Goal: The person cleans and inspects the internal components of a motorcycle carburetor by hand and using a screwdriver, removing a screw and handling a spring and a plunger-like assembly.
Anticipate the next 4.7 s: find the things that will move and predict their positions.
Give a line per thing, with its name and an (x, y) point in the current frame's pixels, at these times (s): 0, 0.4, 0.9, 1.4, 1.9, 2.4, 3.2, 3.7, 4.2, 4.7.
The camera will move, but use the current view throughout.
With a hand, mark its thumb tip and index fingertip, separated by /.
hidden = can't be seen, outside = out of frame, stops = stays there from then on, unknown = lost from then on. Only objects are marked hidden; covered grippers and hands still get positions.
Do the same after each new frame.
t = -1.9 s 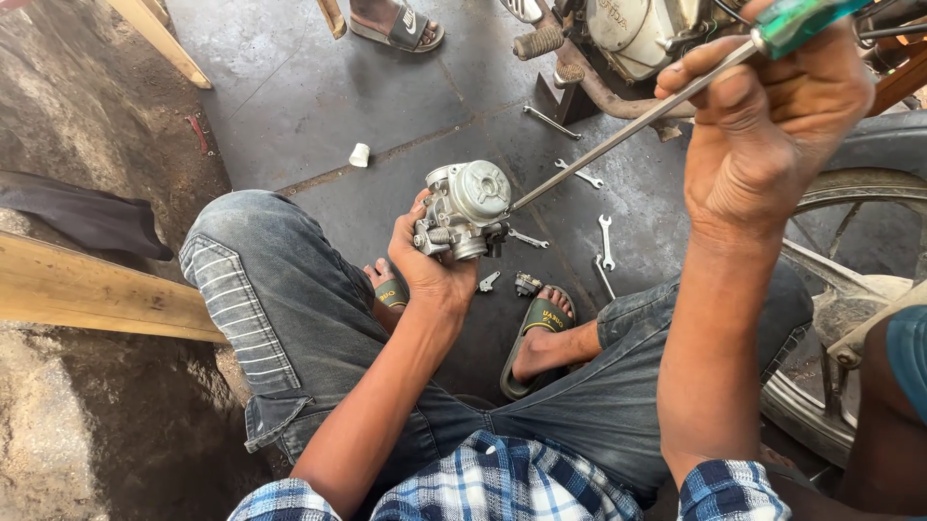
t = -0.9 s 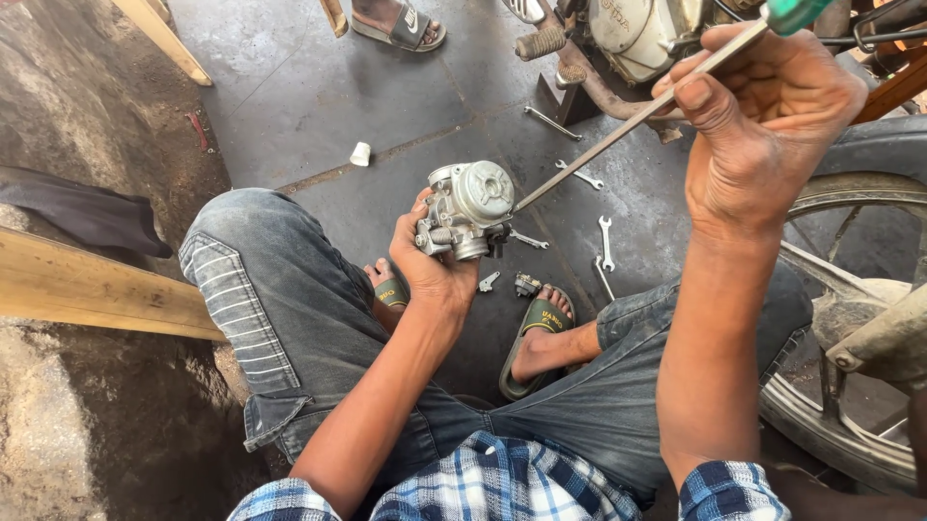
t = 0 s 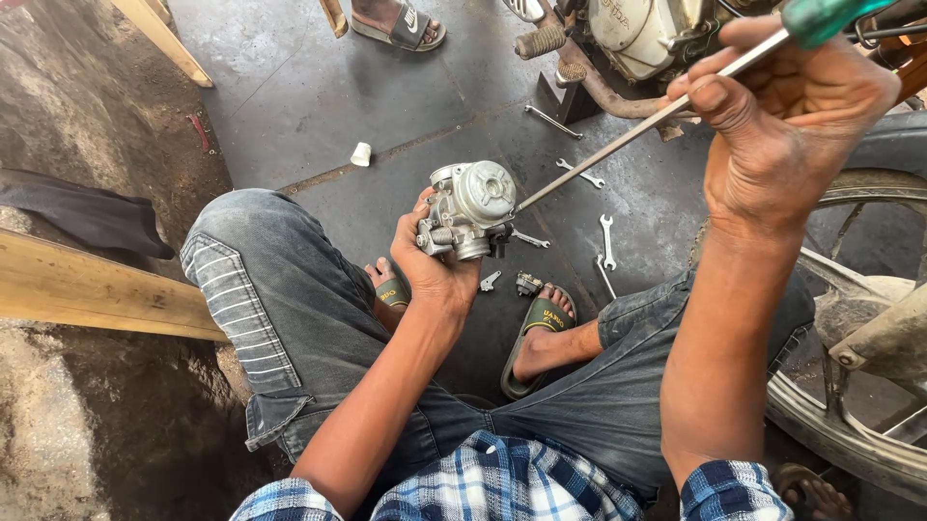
silver motorcycle carburetor: (469, 210) (472, 212) (476, 213) (484, 215) (488, 220) (491, 222) stops
long green-handled screwdriver: (701, 90) (696, 88) (703, 95) (789, 85) (711, 82) (720, 76) (713, 81) (713, 83) (701, 72) (669, 57)
left hand: (422, 211)/(434, 185) (425, 212)/(438, 187) (428, 212)/(441, 188) (437, 211)/(451, 186) (441, 214)/(455, 192) (445, 215)/(458, 193) (445, 215)/(459, 193) (445, 216)/(458, 192) (449, 219)/(463, 198) (450, 221)/(465, 198)
right hand: (689, 71)/(718, 40) (669, 81)/(691, 51) (686, 92)/(719, 51) (797, 68)/(826, 39) (718, 76)/(738, 38) (725, 69)/(745, 34) (724, 73)/(741, 38) (721, 75)/(739, 43) (707, 69)/(731, 26) (673, 59)/(663, 38)

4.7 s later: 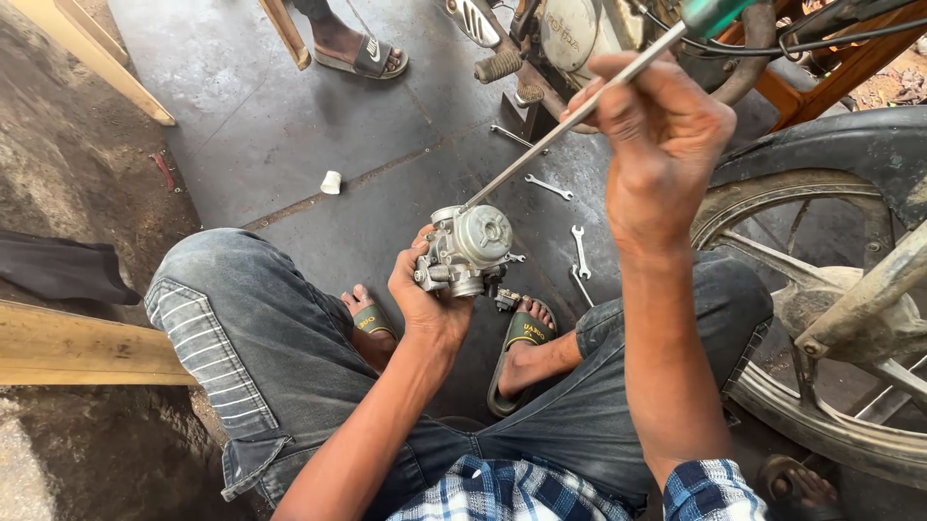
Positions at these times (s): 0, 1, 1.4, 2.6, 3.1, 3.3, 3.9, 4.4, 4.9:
silver motorcycle carburetor: (466, 249) (465, 251) (463, 252) (467, 246) (465, 247) (451, 239) stops
long green-handled screwdriver: (608, 88) (603, 90) (602, 88) (616, 95) (669, 87) (679, 91) (639, 102) stops
left hand: (422, 246)/(435, 223) (421, 248)/(435, 226) (420, 249)/(435, 226) (421, 245)/(433, 223) (419, 244)/(429, 222) (405, 241)/(418, 217) (399, 238)/(411, 212) stops
right hand: (612, 91)/(602, 71) (583, 99)/(605, 79) (582, 99)/(595, 81) (590, 103)/(604, 70) (674, 77)/(691, 44) (680, 83)/(695, 56) (631, 103)/(645, 64) stops

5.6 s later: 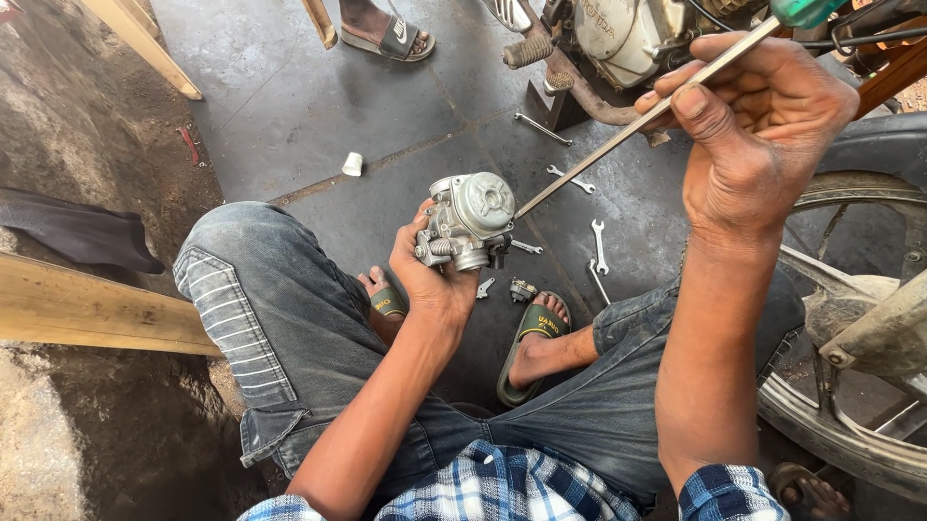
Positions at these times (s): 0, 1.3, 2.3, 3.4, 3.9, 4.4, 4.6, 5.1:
silver motorcycle carburetor: (468, 220) (463, 218) (465, 218) (462, 213) (485, 214) (511, 219) (512, 224) (489, 222)
long green-handled screwdriver: (690, 87) (693, 87) (694, 72) (478, 330) stops
left hand: (420, 220)/(433, 195) (417, 218)/(432, 193) (417, 216)/(434, 191) (410, 213)/(428, 186) (430, 203)/(450, 182) (491, 205)/(482, 175) (528, 243)/(479, 178) (484, 205)/(481, 194)
right hand: (681, 85)/(700, 48) (684, 87)/(706, 48) (685, 72)/(700, 42) (451, 266)/(450, 242) (530, 204)/(504, 187) (548, 231)/(532, 199) (540, 241)/(528, 206) (535, 225)/(533, 204)

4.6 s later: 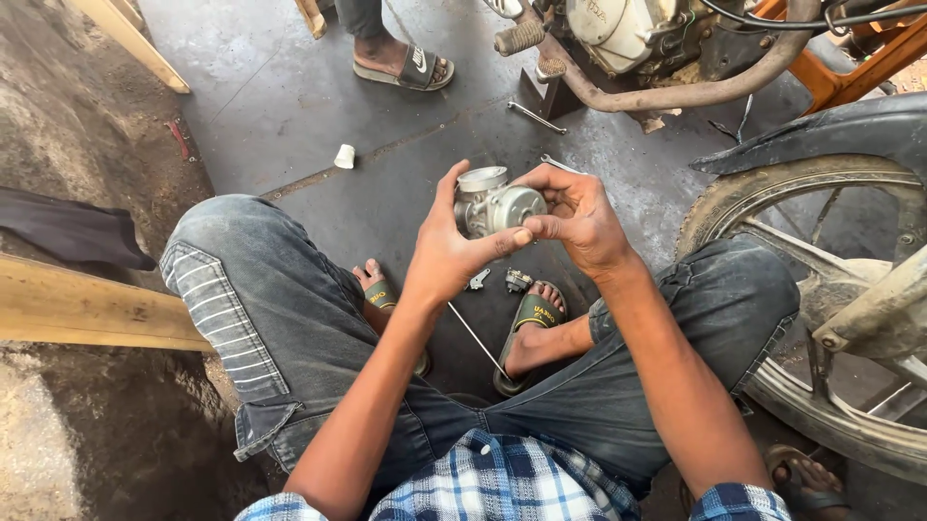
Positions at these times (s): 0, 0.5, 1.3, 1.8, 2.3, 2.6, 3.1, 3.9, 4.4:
silver motorcycle carburetor: (497, 211) (474, 210) (465, 206) stops
left hand: (514, 230)/(464, 166) (468, 193)/(466, 183) (457, 188)/(449, 183) stops
right hand: (525, 227)/(513, 192) (519, 212)/(517, 190) (501, 201)/(506, 189) stops

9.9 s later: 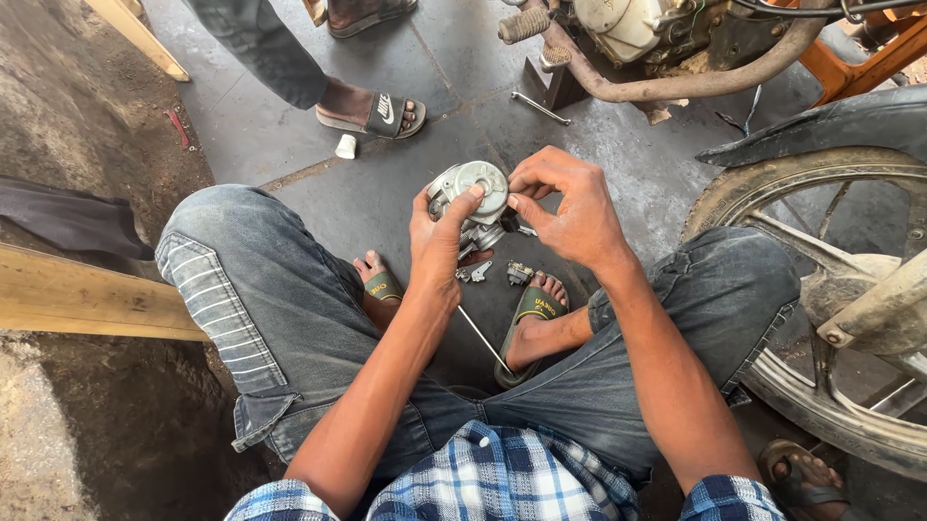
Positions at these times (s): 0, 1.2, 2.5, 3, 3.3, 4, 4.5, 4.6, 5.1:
small metal screw: (510, 192) (510, 194) (513, 186) (552, 154) (524, 175) hidden hidden hidden hidden
left hand: (474, 190)/(442, 183) (475, 191)/(441, 183) (474, 189)/(443, 184) (484, 192)/(457, 183) stops
right hand: (512, 200)/(511, 186) (510, 201)/(511, 187) (514, 184)/(519, 176) (557, 157)/(542, 158) (531, 175)/(524, 169) (470, 255)/(469, 230) (468, 253)/(469, 236) (469, 248)/(470, 234) (469, 241)/(471, 233)

